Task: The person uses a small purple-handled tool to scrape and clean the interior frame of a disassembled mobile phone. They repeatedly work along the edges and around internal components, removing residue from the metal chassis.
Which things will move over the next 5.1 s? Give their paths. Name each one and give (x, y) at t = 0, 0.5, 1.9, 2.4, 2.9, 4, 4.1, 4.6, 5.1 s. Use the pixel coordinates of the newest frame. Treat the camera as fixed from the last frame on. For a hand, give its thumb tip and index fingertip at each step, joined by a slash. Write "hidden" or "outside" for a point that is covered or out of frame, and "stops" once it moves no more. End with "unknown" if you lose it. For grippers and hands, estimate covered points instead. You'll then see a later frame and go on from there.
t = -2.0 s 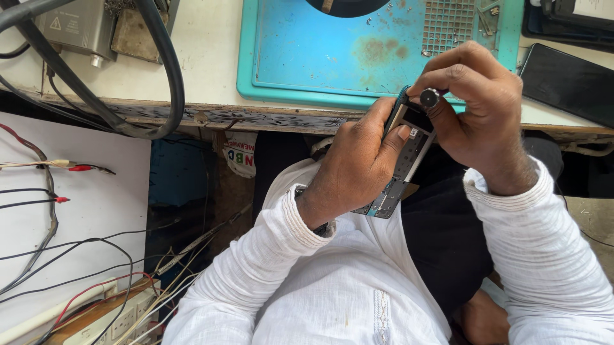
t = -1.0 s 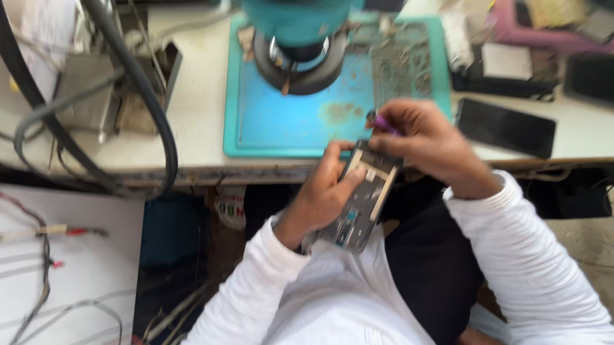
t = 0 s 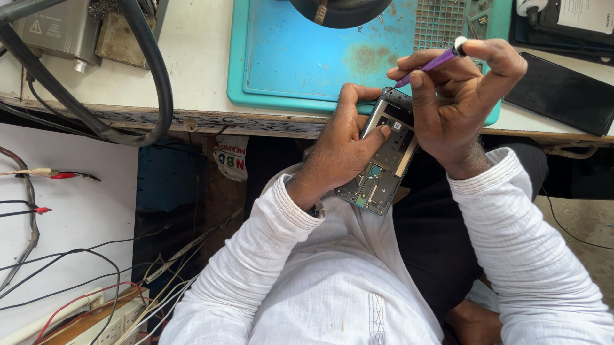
purple precision screwdriver: (429, 66) (412, 55) (415, 57) (415, 57) outside (415, 76) (411, 79) (414, 69) (413, 62)
left hand: (387, 129)/(378, 96) (387, 126)/(379, 94) (385, 128)/(378, 97) (385, 126)/(378, 95) (380, 127)/(369, 73) (387, 134)/(362, 70) (387, 134)/(363, 71) stops
right hand: (410, 69)/(462, 45) (399, 62)/(455, 24) (401, 64)/(447, 38) (399, 64)/(444, 36) (421, 11)/(434, 14) (393, 84)/(400, 76) (392, 83)/(400, 77) (395, 81)/(405, 68) (397, 87)/(400, 77)

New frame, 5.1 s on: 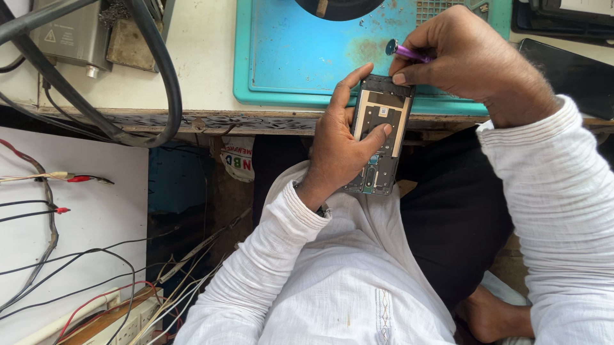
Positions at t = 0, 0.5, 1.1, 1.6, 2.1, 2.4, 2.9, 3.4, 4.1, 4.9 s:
purple precision screwdriver: (412, 54) (464, 17) (450, 44) (450, 44) (451, 42) (446, 44) (466, 32) (415, 72) (410, 72) (414, 67)
right hand: (396, 79)/(399, 69) (448, 32)/(457, 12) (437, 48)/(489, 33) (437, 48)/(489, 31) (437, 46)/(490, 28) (433, 46)/(485, 29) (451, 27)/(460, 23) (406, 74)/(408, 68) (406, 76)/(407, 67) (405, 83)/(402, 69)

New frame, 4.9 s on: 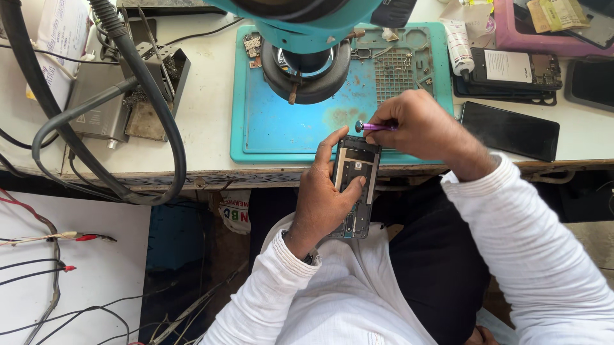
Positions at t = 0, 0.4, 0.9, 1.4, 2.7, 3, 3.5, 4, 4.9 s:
purple precision screwdriver: (377, 127) (370, 120) (370, 120) (405, 108) (382, 109) (377, 116) (383, 116) (383, 114) (376, 70)
right hand: (372, 140)/(368, 129) (370, 135)/(372, 123) (367, 137)/(370, 125) (391, 117)/(433, 92) (357, 115)/(402, 88) (367, 112)/(402, 89) (363, 120)/(399, 95) (367, 121)/(400, 95) (365, 80)/(374, 78)

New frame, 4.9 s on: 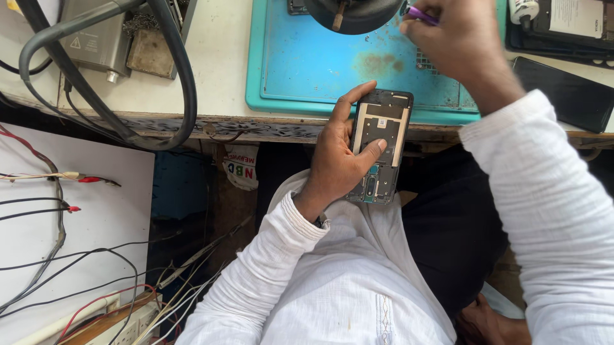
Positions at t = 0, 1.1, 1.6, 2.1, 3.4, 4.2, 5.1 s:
disassembled phone chassis: (378, 146) (391, 140) (389, 140) (392, 149) (388, 146) stops
purple precision screwdriver: (420, 14) (423, 94) (411, 101) (444, 80) (437, 73) (432, 70) (426, 61)
left hand: (384, 144)/(372, 81) (396, 143)/(382, 87) (390, 145)/(381, 89) (392, 150)/(387, 96) (392, 138)/(383, 85) stops
right hand: (406, 26)/(416, 25) (418, 92)/(417, 87) (409, 93)/(412, 92) (408, 96)/(409, 89) (427, 72)/(471, 60) (412, 75)/(468, 58) (412, 65)/(456, 37)

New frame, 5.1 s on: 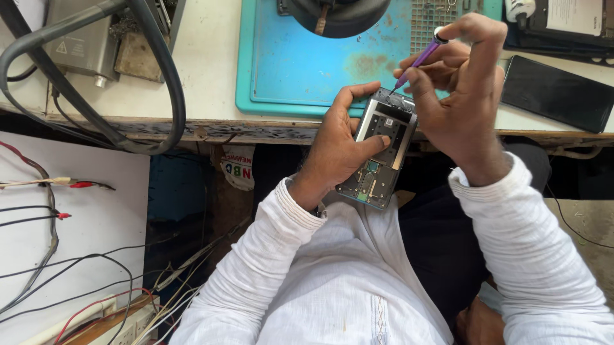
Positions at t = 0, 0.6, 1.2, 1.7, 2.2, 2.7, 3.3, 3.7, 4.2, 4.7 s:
disassembled phone chassis: (380, 148) (375, 152) (379, 149) (377, 147) (376, 144) (388, 144) (392, 142) (395, 145) (393, 147) (386, 147)
purple precision screwdriver: (417, 62) (409, 67) (420, 51) (411, 8) (415, 16) (426, 85) (430, 92) (436, 73) (431, 69) (438, 59)
left hand: (384, 142)/(376, 87) (383, 143)/(373, 87) (384, 142)/(375, 84) (380, 148)/(367, 84) (379, 146)/(364, 80) (389, 149)/(368, 76) (388, 148)/(381, 81) (391, 156)/(386, 87) (391, 153)/(384, 87) (386, 149)/(376, 83)
right hand: (404, 66)/(448, 38) (404, 70)/(447, 45) (417, 54)/(456, 22) (398, 16)/(401, 8) (397, 11)/(396, 12) (392, 94)/(399, 89) (400, 92)/(410, 88) (408, 98)/(408, 84) (403, 95)/(404, 86) (435, 68)/(429, 44)

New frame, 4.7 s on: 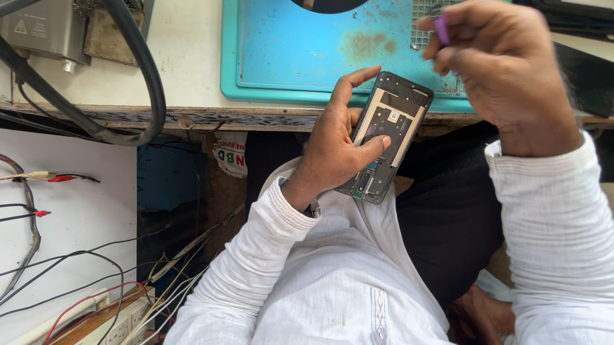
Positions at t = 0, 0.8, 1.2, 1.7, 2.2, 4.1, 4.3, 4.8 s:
disassembled phone chassis: (386, 137) (381, 138) (381, 137) (384, 137) (384, 137) (373, 122) (381, 125) (396, 130)
purple precision screwdriver: (445, 38) (421, 47) (424, 45) (415, 31) (411, 39) outside (466, 72) (477, 77)
left hand: (385, 139)/(375, 66) (386, 131)/(371, 76) (387, 131)/(372, 73) (389, 130)/(375, 73) (390, 130)/(377, 74) (378, 124)/(351, 58) (386, 128)/(358, 62) (398, 135)/(369, 53)
right hand: (442, 49)/(436, 21) (405, 53)/(460, 28) (402, 53)/(459, 17) (400, 40)/outside (396, 44)/outside outside (431, 71)/(439, 65) (432, 78)/(442, 71)

